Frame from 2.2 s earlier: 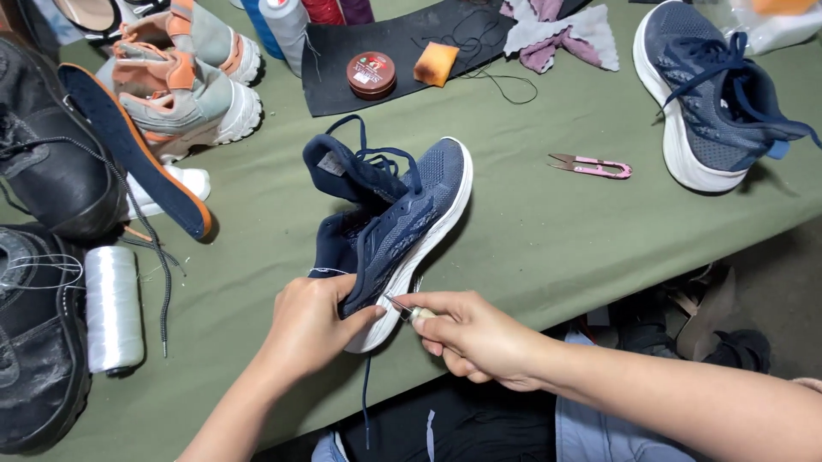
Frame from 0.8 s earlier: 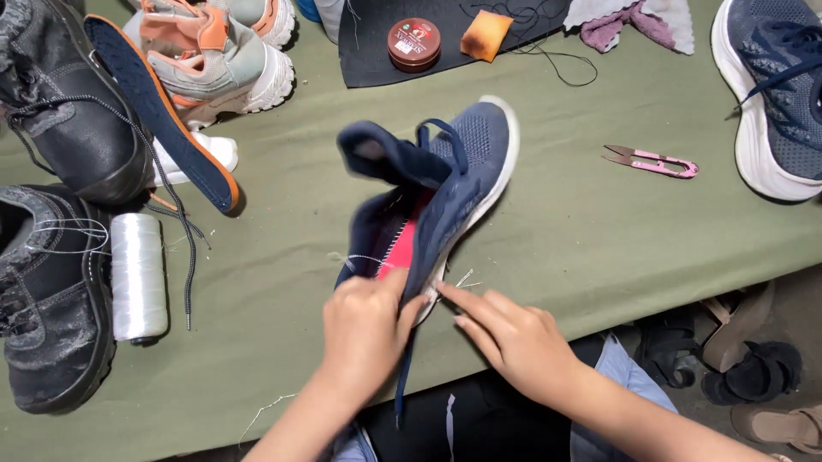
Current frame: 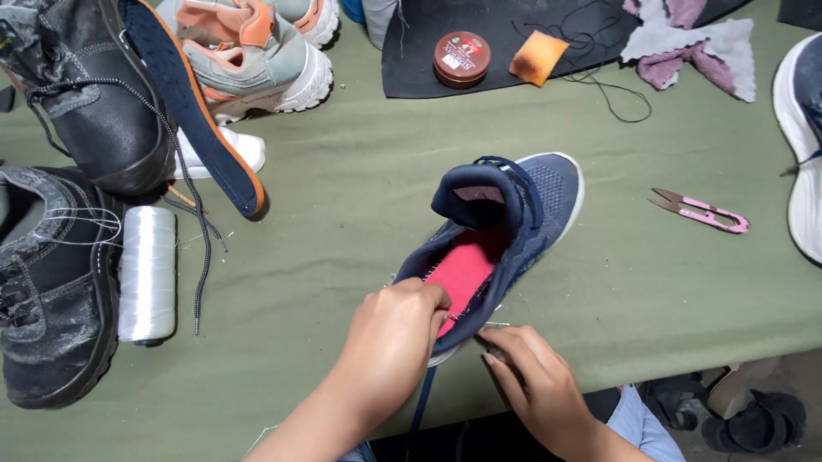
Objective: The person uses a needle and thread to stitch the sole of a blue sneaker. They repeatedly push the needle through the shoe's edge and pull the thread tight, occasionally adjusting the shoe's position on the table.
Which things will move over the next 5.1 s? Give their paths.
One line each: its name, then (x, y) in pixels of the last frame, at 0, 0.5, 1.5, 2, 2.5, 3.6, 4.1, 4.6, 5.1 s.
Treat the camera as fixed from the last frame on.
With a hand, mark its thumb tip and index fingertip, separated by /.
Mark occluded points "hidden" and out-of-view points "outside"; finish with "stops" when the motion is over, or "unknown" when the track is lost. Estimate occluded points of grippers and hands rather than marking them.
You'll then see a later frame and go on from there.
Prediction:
blue sneaker with white sole: (488, 244) (476, 235) (483, 245) (508, 264) (527, 279) (486, 205) (489, 210) (481, 193) (442, 179)
stitching awl with pale handle: (495, 349) (485, 355) hidden hidden hidden (467, 322) (477, 314) (478, 329) (549, 291)
length of white thread: (396, 277) (358, 298) (392, 311) (407, 347) (421, 352) (387, 229) (407, 241) (473, 321) (378, 254)
left hand: (432, 313)/(432, 325) (422, 333)/(420, 347) (468, 345)/(453, 347) (476, 372)/(473, 353) (474, 375)/(478, 359) (426, 264)/(420, 284) (438, 284)/(431, 275) (430, 267)/(429, 251) (419, 252)/(401, 246)
right hand: (491, 358)/(482, 333) (484, 366)/(476, 344) (505, 374)/(495, 354) (515, 384)/(521, 409) (523, 391)/(519, 400) (475, 327)/(456, 296) (475, 323)/(456, 294) (493, 343)/(467, 312) (562, 304)/(539, 259)

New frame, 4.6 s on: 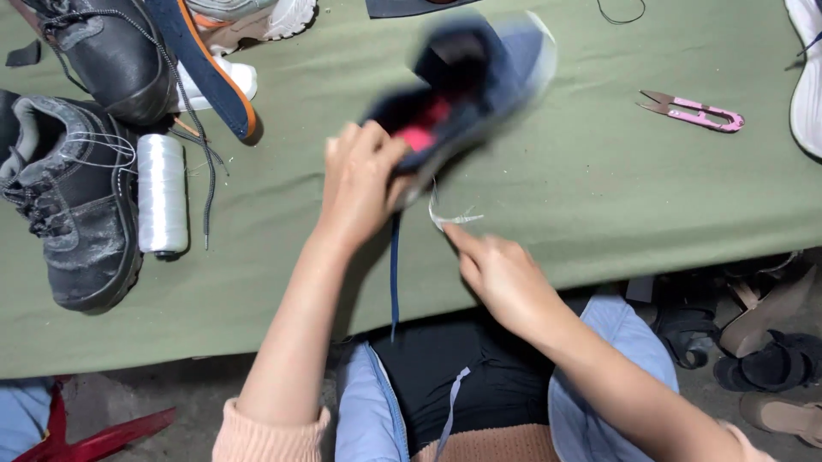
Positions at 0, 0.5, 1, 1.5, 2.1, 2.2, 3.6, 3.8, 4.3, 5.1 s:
blue sneaker with white sole: (456, 103) (417, 90) (413, 134) (425, 133) (427, 133) (426, 133) (488, 133) (485, 153) (495, 159) (513, 194)
stitching awl with pale handle: (456, 237) (520, 192) (447, 197) (440, 201) (448, 197) (448, 197) (541, 246) (485, 268) (483, 270) (460, 230)
length of white thread: (437, 212) (328, 126) (328, 126) (328, 126) (328, 126) (328, 126) (368, 184) (400, 164) (344, 104) (345, 184)
left hand: (411, 181)/(407, 163) (398, 164)/(380, 158) (401, 188)/(401, 191) (422, 212)/(382, 220) (429, 217)/(376, 219) (429, 217)/(377, 218) (472, 242)/(465, 224) (454, 224)/(459, 225) (422, 173)/(408, 155) (428, 237)/(439, 235)
right hand: (469, 249)/(447, 224) (531, 203)/(511, 164) (471, 218)/(441, 187) (475, 224)/(441, 195) (497, 214)/(450, 190) (497, 213)/(450, 189) (561, 262)/(496, 220) (483, 280)/(472, 254) (479, 282)/(474, 246) (505, 310)/(501, 310)

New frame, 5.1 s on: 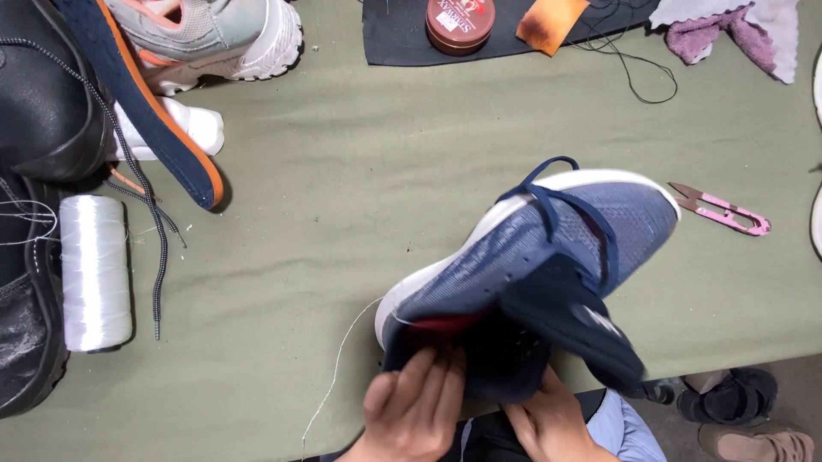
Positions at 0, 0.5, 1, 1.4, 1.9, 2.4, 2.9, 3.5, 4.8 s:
blue sneaker with white sole: (527, 282) (446, 211) (418, 199) (431, 202) (442, 207) (482, 228) (478, 224) (456, 208) (455, 207)
stitching awl with pale handle: (479, 349) (466, 329) (432, 284) (440, 289) (470, 313) (505, 354) (503, 343) (501, 326) (480, 343)
length of white thread: (353, 327) (340, 254) (340, 254) (340, 254) (340, 254) (348, 296) (339, 286) (356, 265) (349, 275)
left hand: (450, 377)/(456, 356) (416, 316)/(385, 323) (401, 289)/(372, 304) (408, 292)/(382, 297) (418, 302)/(401, 294) (434, 338)/(442, 320) (418, 342)/(434, 322) (407, 310)/(430, 290) (404, 329)/(415, 321)
right hand: (507, 394)/(501, 390) (500, 369)/(462, 326) (473, 321)/(447, 288) (527, 329)/(448, 280) (517, 342)/(454, 293) (502, 366)/(497, 340) (499, 361)/(492, 343) (518, 325)/(482, 316) (481, 351)/(453, 326)

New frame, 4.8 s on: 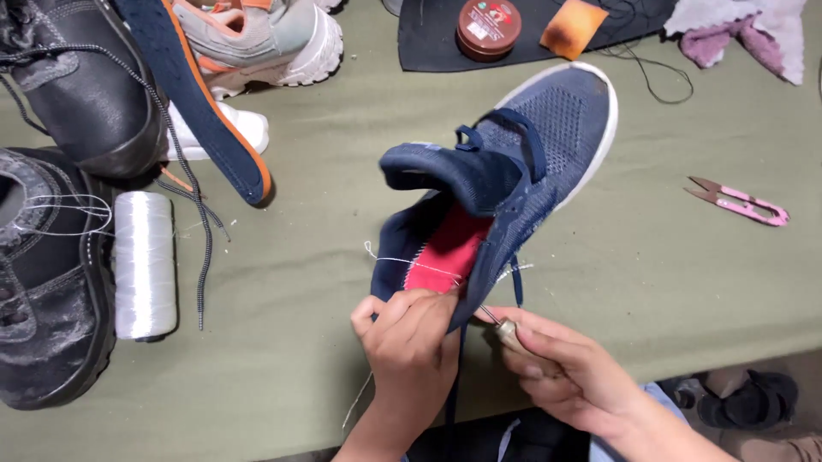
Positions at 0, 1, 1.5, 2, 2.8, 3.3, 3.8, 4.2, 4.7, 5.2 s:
blue sneaker with white sole: (495, 199) (512, 239) (513, 237) (516, 236) (518, 243) (519, 241) (517, 242) (539, 254) stops
stitching awl with pale handle: (511, 336) (513, 348) hidden hidden hidden (523, 370) (513, 364) (520, 371) (525, 373) (519, 349)
length of white thread: (398, 262) (395, 287) (392, 293) (388, 294) (395, 292) (399, 288) (405, 285) (407, 289) (410, 274) (411, 260)
left hand: (449, 314)/(457, 309) (455, 326)/(468, 349) (465, 342)/(470, 336) (456, 334)/(463, 324) (449, 352)/(456, 317) (450, 354)/(465, 317) (471, 328)/(477, 322) (483, 336)/(489, 329) (465, 321)/(488, 316) (478, 315)/(487, 322)
right hand: (515, 342)/(483, 321) (514, 362)/(505, 338) (525, 357)/(510, 348) (526, 360)/(521, 349) (523, 370)/(522, 353) (523, 368)/(511, 372) (518, 364)/(500, 374) (527, 367)/(497, 358) (525, 382)/(503, 338) (538, 376)/(507, 344)

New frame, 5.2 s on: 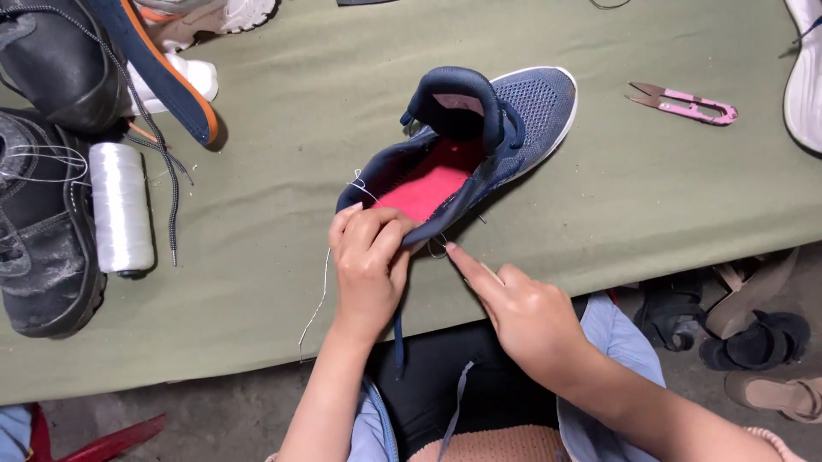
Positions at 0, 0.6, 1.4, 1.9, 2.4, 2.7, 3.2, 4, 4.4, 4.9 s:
stitching awl with pale handle: (462, 263) (475, 282) (472, 282) (475, 278) (493, 276) (485, 297) (463, 271) (461, 251) (462, 254) (466, 235)
length of white thread: (357, 186) (359, 180) (361, 184) (361, 184) (365, 181) (366, 183) (366, 182) (363, 175) (363, 176) (359, 169)
left hand: (410, 225)/(415, 230) (409, 228)/(414, 223) (416, 228)/(416, 227) (417, 228)/(417, 227) (421, 231)/(419, 228) (409, 228)/(415, 225) (420, 227)/(416, 226) (425, 229)/(410, 221) (427, 235)/(407, 216) (423, 228)/(413, 214)
right hand: (479, 287)/(452, 260) (478, 277)/(449, 256) (484, 277)/(456, 257) (485, 283)/(459, 259) (495, 282)/(459, 256) (491, 278)/(453, 260) (476, 272)/(465, 283) (468, 267)/(475, 269) (474, 267)/(484, 270) (479, 244)/(480, 246)

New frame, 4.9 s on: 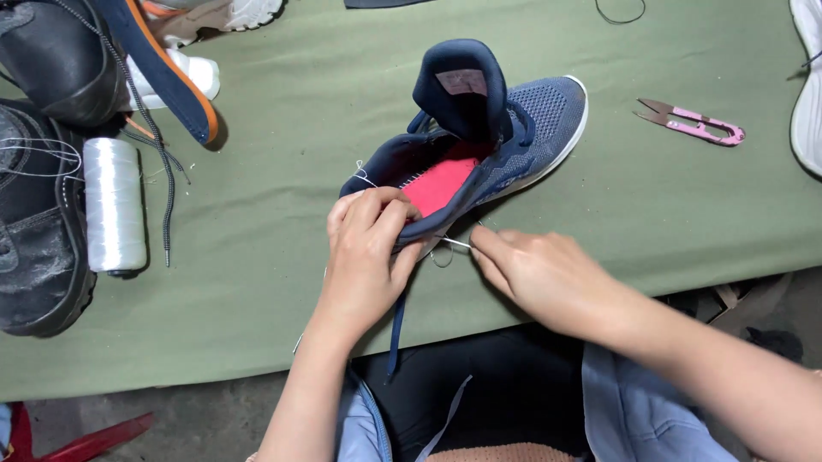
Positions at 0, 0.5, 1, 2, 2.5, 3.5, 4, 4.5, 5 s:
blue sneaker with white sole: (469, 154) (471, 164) (477, 165) (477, 185) (440, 152) (431, 113) (436, 123) (439, 127) (439, 140)
stitching awl with pale handle: (467, 245) (470, 260) (465, 271) (469, 278) (435, 243) (415, 212) (427, 233) (415, 229) (432, 235)
length of white thread: (361, 175) (368, 178) (369, 178) (344, 227) (273, 243) (384, 187) (393, 208) (396, 217) (402, 221)
left hand: (423, 237)/(414, 222) (425, 241)/(416, 225) (430, 244)/(423, 223) (293, 213)/(306, 253) (278, 285)/(236, 224) (380, 170)/(355, 128) (390, 168)/(373, 169) (402, 181)/(372, 168) (383, 208)/(340, 163)
right hand: (480, 255)/(480, 256) (475, 281)/(488, 285) (472, 286)/(486, 292) (446, 275)/(474, 264) (410, 237)/(432, 206) (406, 208)/(400, 195) (411, 225)/(407, 242) (416, 237)/(412, 253) (418, 240)/(423, 241)

